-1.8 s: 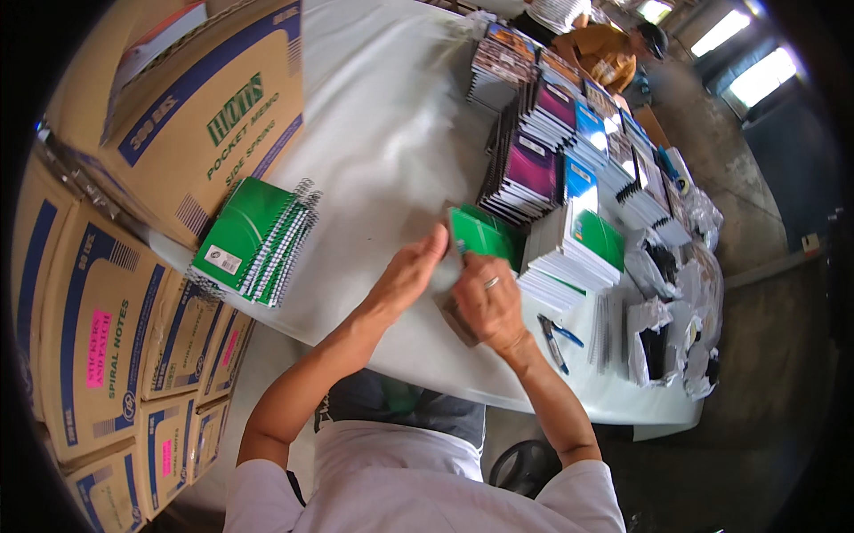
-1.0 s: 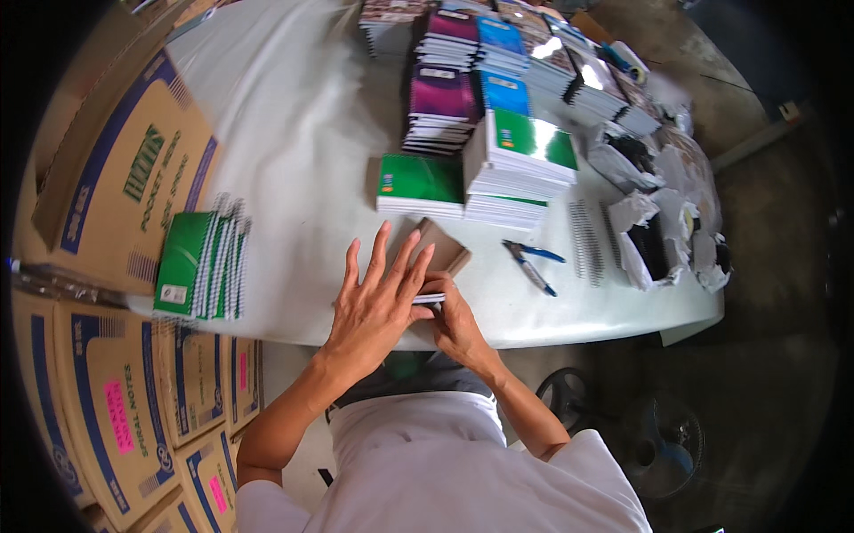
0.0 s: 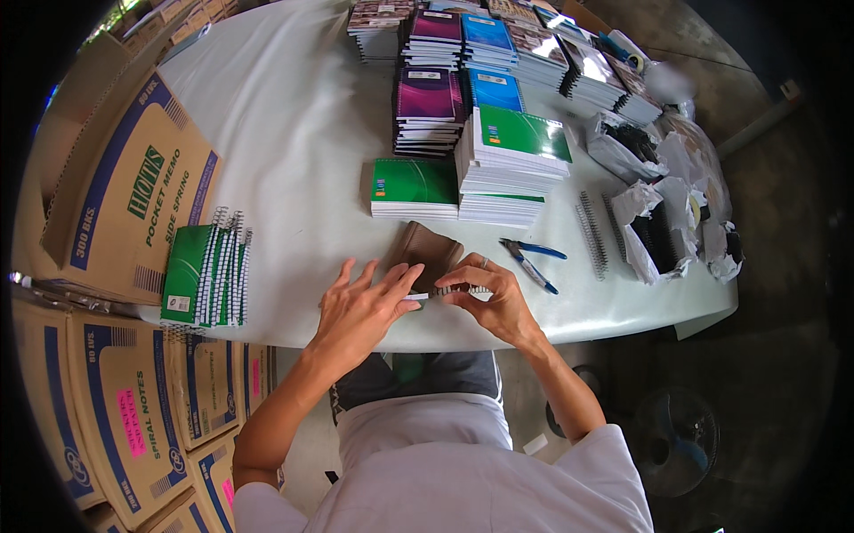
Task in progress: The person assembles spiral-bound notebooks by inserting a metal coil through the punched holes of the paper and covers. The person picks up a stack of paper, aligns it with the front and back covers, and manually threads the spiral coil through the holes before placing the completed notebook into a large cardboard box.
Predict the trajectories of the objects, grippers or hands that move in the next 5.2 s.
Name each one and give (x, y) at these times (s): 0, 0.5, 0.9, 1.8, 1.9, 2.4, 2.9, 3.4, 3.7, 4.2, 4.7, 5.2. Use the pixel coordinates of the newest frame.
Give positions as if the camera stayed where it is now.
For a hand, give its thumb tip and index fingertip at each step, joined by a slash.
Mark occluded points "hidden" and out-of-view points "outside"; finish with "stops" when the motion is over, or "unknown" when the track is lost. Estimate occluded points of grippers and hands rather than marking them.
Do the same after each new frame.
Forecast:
brown leather pad: (427, 253) (427, 253) (427, 253) (422, 287) (432, 291) (402, 288) (389, 281) (378, 276) (364, 293) (354, 280) (403, 245) (349, 241)
green pocket notebook: (394, 297) (390, 297) (383, 306) (378, 308) (372, 309) (370, 302) (368, 299) (387, 300) (376, 304) (392, 301) (398, 296) (371, 281)
metal spiral coil: (460, 289) (446, 295) (473, 298) (461, 305) (445, 306) (437, 304) (419, 303) (403, 292) (411, 309) (402, 298) (394, 284) (388, 282)
left hand: (413, 305)/(418, 263) (412, 307)/(415, 266) (418, 314)/(429, 275) (406, 317)/(394, 238) (406, 317)/(392, 235) (381, 313)/(376, 235) (380, 310)/(360, 232) (374, 304)/(327, 227) (377, 308)/(324, 228) (377, 306)/(315, 229) (367, 303)/(362, 264) (382, 327)/(377, 278)
right hand: (445, 300)/(438, 284) (442, 301)/(437, 287) (442, 307)/(434, 297) (452, 294)/(427, 285) (459, 296)/(428, 287) (446, 290)/(415, 283) (419, 292)/(398, 281) (408, 286)/(384, 278) (397, 294)/(376, 284) (383, 295)/(364, 280) (421, 265)/(415, 238) (513, 285)/(510, 255)

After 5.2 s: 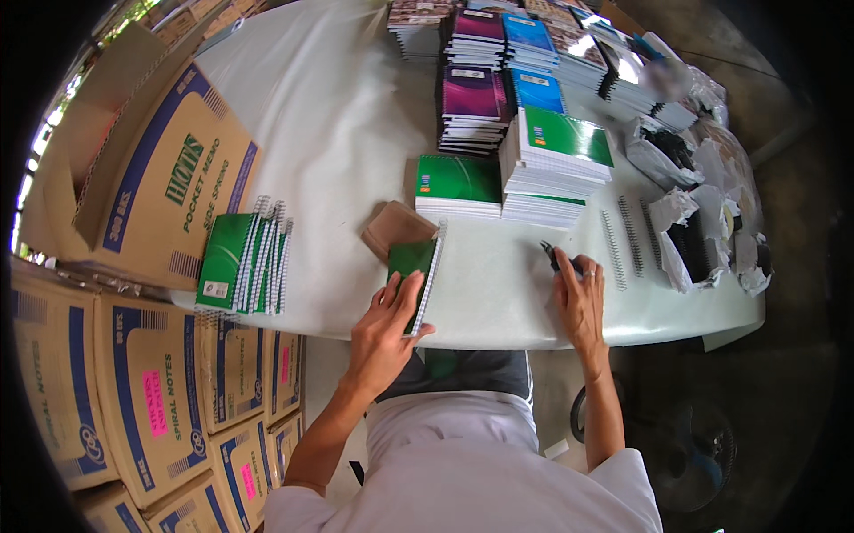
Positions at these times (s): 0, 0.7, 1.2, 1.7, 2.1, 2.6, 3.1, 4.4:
brown leather pad: (394, 229) (394, 229) (394, 229) (394, 229) (394, 229) (393, 222) (379, 224) (355, 225)
blue-handled pliers: (563, 263) (462, 352) (537, 256) (554, 257) stops
green pocket notebook: (412, 276) (410, 280) (222, 239) (222, 252) (224, 265) stops
green pocket notebook: (458, 179) (458, 179) (458, 179) (458, 179) (458, 179) (460, 180) (448, 164) (443, 285)
metal spiral coil: (430, 277) (436, 280) (237, 239) (222, 256) (211, 269) (211, 269) (211, 269) hidden
metal spiral coil: (612, 249) (612, 249) (612, 249) (612, 249) hidden hidden hidden (613, 229)
left hand: (422, 322)/(420, 273) (390, 316)/(427, 276) (209, 284)/(216, 243) (193, 282)/(193, 253) (343, 290)/(349, 257) (415, 265)/(420, 243) (445, 219)/(441, 197) (464, 295)/(477, 254)
right hand: (552, 287)/(551, 257) (464, 353)/(445, 339) (512, 261)/(511, 222) (249, 268)/(237, 257) (448, 203)/(424, 187) (453, 202)/(430, 189) (454, 174)/(441, 160) (607, 232)/(617, 218)

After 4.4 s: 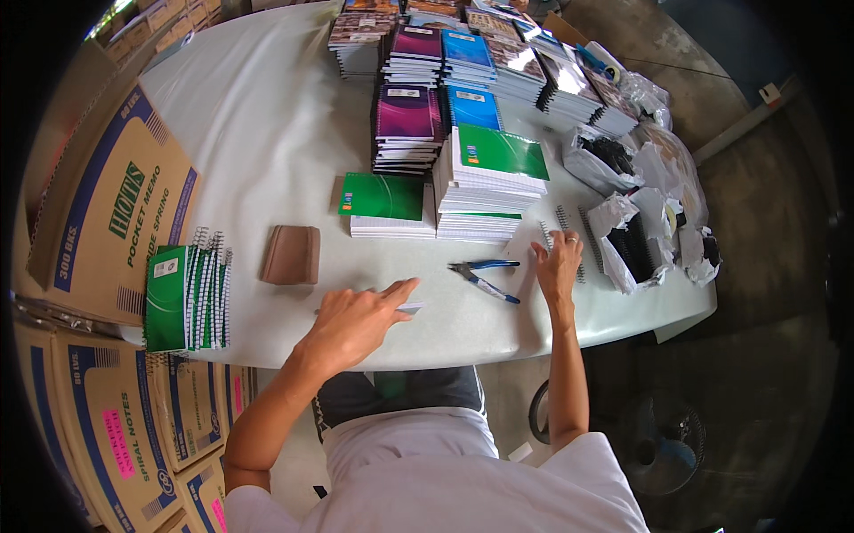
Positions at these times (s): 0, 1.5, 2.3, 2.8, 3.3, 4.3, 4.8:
brown leather pad: (291, 255) (291, 255) (284, 256) (396, 313) (398, 298) (359, 292) (343, 291)
green pocket notebook: (380, 309) (372, 304) (350, 342) (360, 333) (360, 317) (362, 308) (370, 308)
metal spiral coil: (547, 239) (433, 298) (434, 345) (421, 331) (428, 319) (388, 310) (374, 301)
left hand: (401, 318)/(411, 276) (392, 310)/(393, 269) (397, 358)/(404, 318) (375, 342)/(373, 285) (372, 328)/(365, 260) (362, 316)/(316, 240) (354, 312)/(300, 242)
right hand: (543, 241)/(552, 226) (433, 308)/(424, 295) (315, 281)/(301, 252) (434, 321)/(406, 311) (428, 310)/(398, 297) (404, 296)/(377, 288) (373, 298)/(355, 287)

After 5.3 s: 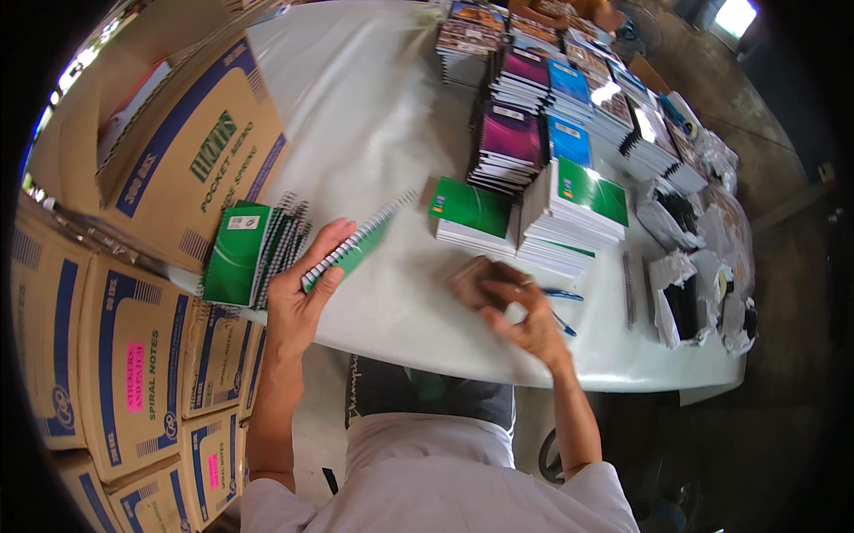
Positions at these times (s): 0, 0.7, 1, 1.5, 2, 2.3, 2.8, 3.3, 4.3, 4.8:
blue-handled pliers: (560, 305) (481, 340) (478, 341) (550, 289) (556, 295) stops
green pocket notebook: (347, 256) (445, 280) (442, 277) (243, 231) (236, 250) stops
green pocket notebook: (471, 208) (471, 208) (471, 208) (471, 208) (458, 201) (464, 226) (464, 220) (465, 218) (413, 315) (412, 320)
metal spiral coil: (359, 237) (455, 282) (457, 280) (261, 227) (272, 252) (272, 252) (272, 252) (272, 252) hidden hidden
left hand: (359, 279)/(358, 234) (428, 320)/(451, 270) (417, 318)/(450, 268) (245, 283)/(246, 224) (354, 306)/(366, 260) (387, 301)/(405, 270) (420, 269)/(427, 244) (429, 250)/(437, 223) (380, 324)/(347, 253) (436, 335)/(458, 290)
right hand: (488, 314)/(488, 281) (470, 359)/(468, 325) (467, 359)/(465, 326) (556, 299)/(557, 280) (462, 240)/(437, 210) (468, 243)/(446, 228) (465, 233)/(444, 222) (461, 224)/(443, 205) (437, 331)/(446, 315) (622, 275)/(629, 270)

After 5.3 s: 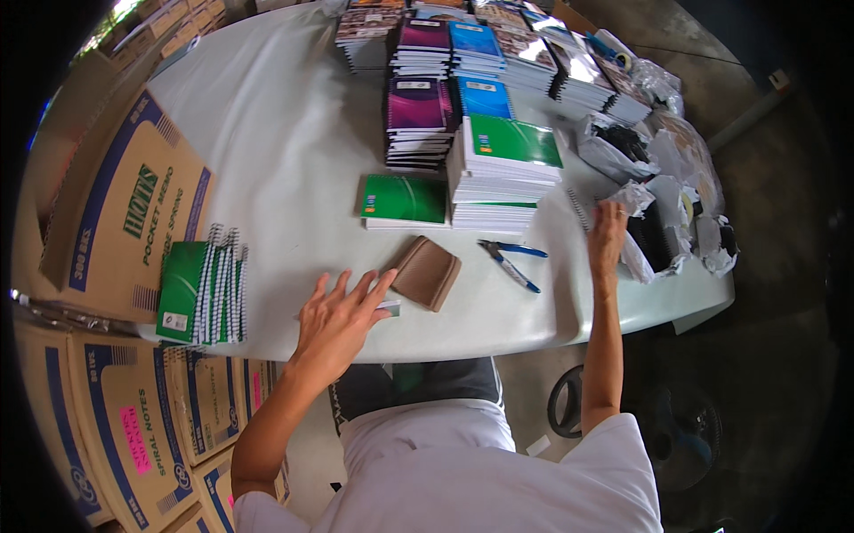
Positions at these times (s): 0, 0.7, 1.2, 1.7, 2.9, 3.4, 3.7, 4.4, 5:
brown leather pad: (426, 272) (426, 272) (426, 272) (426, 272) (382, 282) (375, 272) (352, 278) (323, 286) (408, 266)
green pocket notebook: (367, 309) (354, 306) (361, 307) (357, 309) (358, 305) (355, 302) (353, 301) (366, 303) (283, 267)
metal spiral coil: (580, 213) (460, 305) (424, 299) (433, 299) (412, 302) (379, 292) (382, 300) (361, 296) (281, 251)
left hand: (383, 314)/(391, 268) (378, 309)/(384, 265) (381, 313)/(384, 270) (388, 310)/(394, 265) (368, 317)/(355, 241) (349, 312)/(322, 236) (349, 307)/(309, 239) (343, 304)/(288, 244) (302, 293)/(288, 252)
right hand: (600, 210)/(602, 205) (439, 306)/(411, 280) (422, 296)/(400, 287) (418, 301)/(409, 289) (415, 288)/(390, 280) (399, 283)/(374, 281) (377, 287)/(366, 277) (353, 287)/(343, 279) (423, 296)/(421, 262)

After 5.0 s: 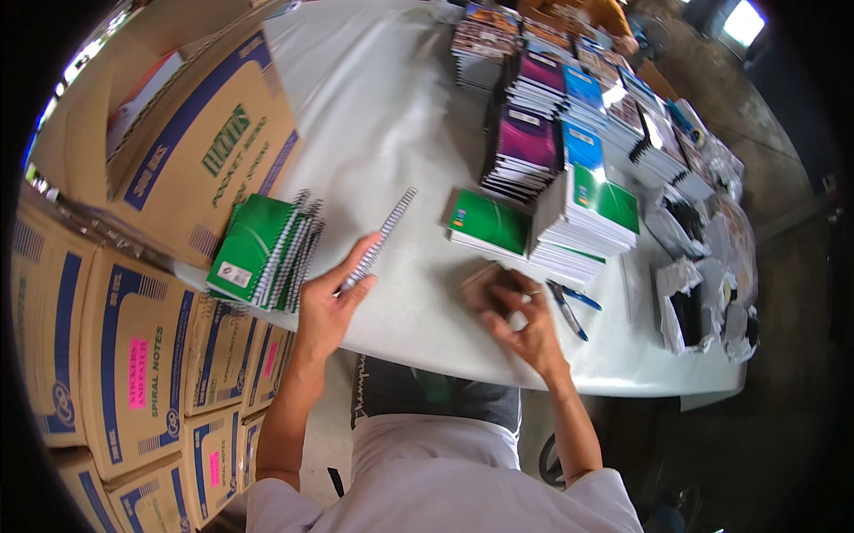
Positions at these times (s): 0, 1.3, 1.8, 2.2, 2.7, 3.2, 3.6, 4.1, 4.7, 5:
blue-handled pliers: (570, 304) (512, 304) (560, 301) stops
green pocket notebook: (368, 253) (369, 240) (324, 273) (255, 241) stops
green pocket notebook: (490, 221) (490, 221) (490, 221) (490, 221) (480, 228) (477, 223) (450, 252) (445, 334) (432, 338) (446, 332)
metal spiral coil: (379, 239) (389, 243) (340, 270) hidden hidden hidden hidden hidden hidden hidden
metal spiral coil: (630, 292) (630, 292) (630, 292) (630, 292) (630, 292) (630, 292) (630, 292) (630, 292) (610, 284) (508, 337)
left hand: (380, 284)/(379, 241) (350, 283)/(365, 230) (269, 275)/(286, 215) (250, 287)/(253, 262) (357, 288)/(378, 264) (433, 225)/(434, 215) (423, 256)/(433, 215) (456, 354)/(466, 276) (455, 347)/(469, 301) (460, 345)/(473, 301)
right hand: (488, 319)/(495, 286) (512, 314)/(504, 291) (376, 296)/(359, 239) (314, 259)/(293, 243) (471, 244)/(461, 229) (480, 220)/(458, 196) (475, 290)/(536, 237) (448, 348)/(453, 330) (607, 290)/(607, 278) (493, 340)/(490, 325)

